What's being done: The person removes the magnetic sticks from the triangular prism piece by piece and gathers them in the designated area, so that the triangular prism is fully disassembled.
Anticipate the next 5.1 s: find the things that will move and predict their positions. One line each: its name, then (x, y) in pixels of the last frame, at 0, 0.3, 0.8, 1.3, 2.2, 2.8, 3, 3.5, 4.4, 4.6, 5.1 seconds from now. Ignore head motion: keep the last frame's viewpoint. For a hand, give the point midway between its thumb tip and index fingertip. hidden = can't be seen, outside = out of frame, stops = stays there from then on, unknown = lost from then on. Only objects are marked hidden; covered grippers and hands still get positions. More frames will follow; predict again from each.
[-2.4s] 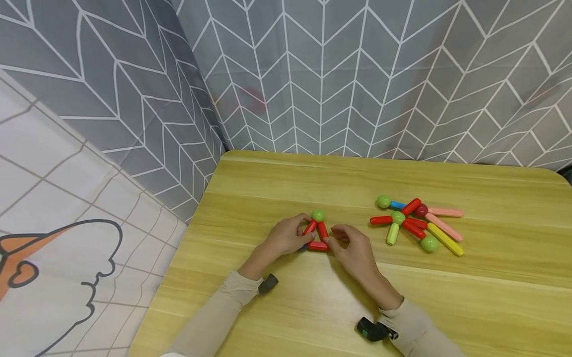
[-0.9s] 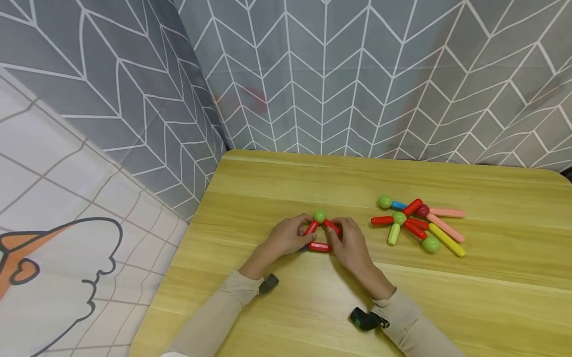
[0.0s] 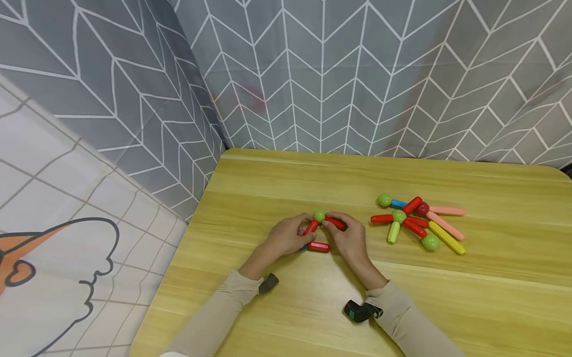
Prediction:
short red magnetic stick: (335, 222) (337, 222) (344, 225) (393, 215) (462, 220) (453, 220) (451, 219) stops
right hand: (322, 219) (323, 219) (331, 221) (385, 210) (457, 217) (451, 218) (450, 218) (454, 218) (362, 230) (344, 237) (317, 250)

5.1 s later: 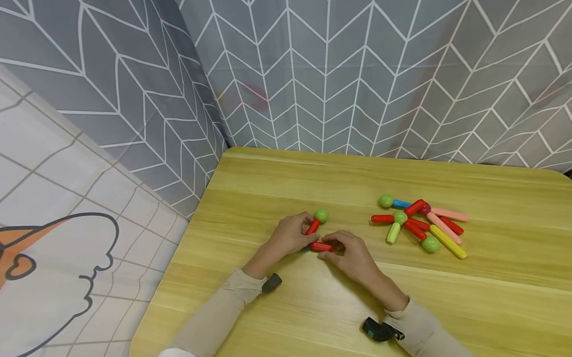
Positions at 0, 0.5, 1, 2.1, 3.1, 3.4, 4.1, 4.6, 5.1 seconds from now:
short red magnetic stick: (322, 247) (322, 247) (322, 247) (323, 250) (346, 247) (363, 243) (415, 241) (453, 256) (452, 254)
right hand: (318, 250) (314, 248) (312, 248) (312, 252) (337, 247) (355, 243) (407, 238) (445, 249) (444, 249)

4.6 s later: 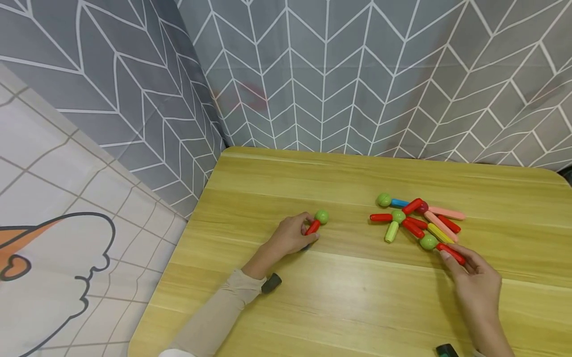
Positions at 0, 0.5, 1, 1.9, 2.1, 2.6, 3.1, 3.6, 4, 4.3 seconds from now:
short red magnetic stick: (450, 254) (449, 253) (443, 248) (438, 251) stops
green magnetic ball: (322, 216) (321, 217) (323, 219) (326, 223) (327, 224) (329, 226) (331, 227) (333, 229) stops
dark blue magnetic ball: (306, 246) (305, 246) (306, 246) (303, 235) stops
left hand: (314, 230) (314, 231) (315, 232) (315, 235) (315, 236) (317, 238) (318, 238) stops
right hand: (443, 247) (442, 248) (436, 245) (432, 246) (436, 244) (410, 239) (375, 234) (343, 230) (332, 230) (329, 230)

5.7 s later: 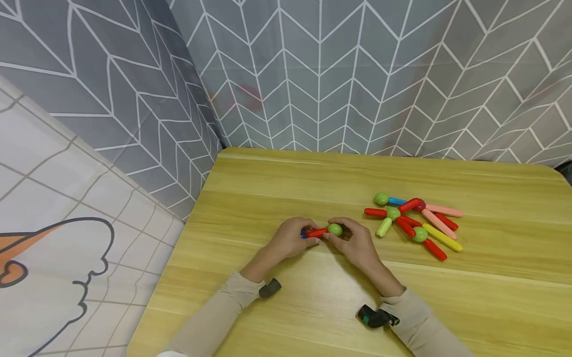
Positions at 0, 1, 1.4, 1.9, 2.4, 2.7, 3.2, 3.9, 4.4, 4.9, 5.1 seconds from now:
green magnetic ball: (335, 230) (386, 211) (433, 189) (437, 194) (433, 197) (431, 198) (428, 199) stops
left hand: (318, 238) (318, 238) (318, 239) (317, 239) (317, 240) (317, 240) (317, 241) (308, 242) stops
right hand: (325, 229) (378, 208) (424, 186) (429, 189) (428, 191) (425, 192) (428, 188) (362, 199) (318, 235) (309, 241) (310, 240)

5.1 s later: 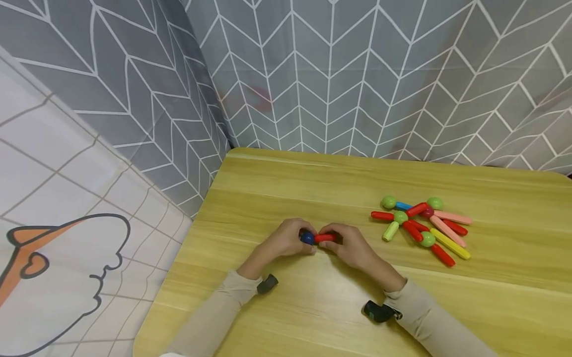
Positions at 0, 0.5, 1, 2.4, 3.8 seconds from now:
short red magnetic stick: (324, 238) (327, 237) (333, 237) (409, 245) hidden
dark blue magnetic ball: (307, 237) (309, 237) (311, 236) (343, 222) hidden
left hand: (315, 246) (316, 245) (319, 245) (349, 225) unknown
right hand: (317, 241) (314, 241) (320, 240) (404, 247) unknown

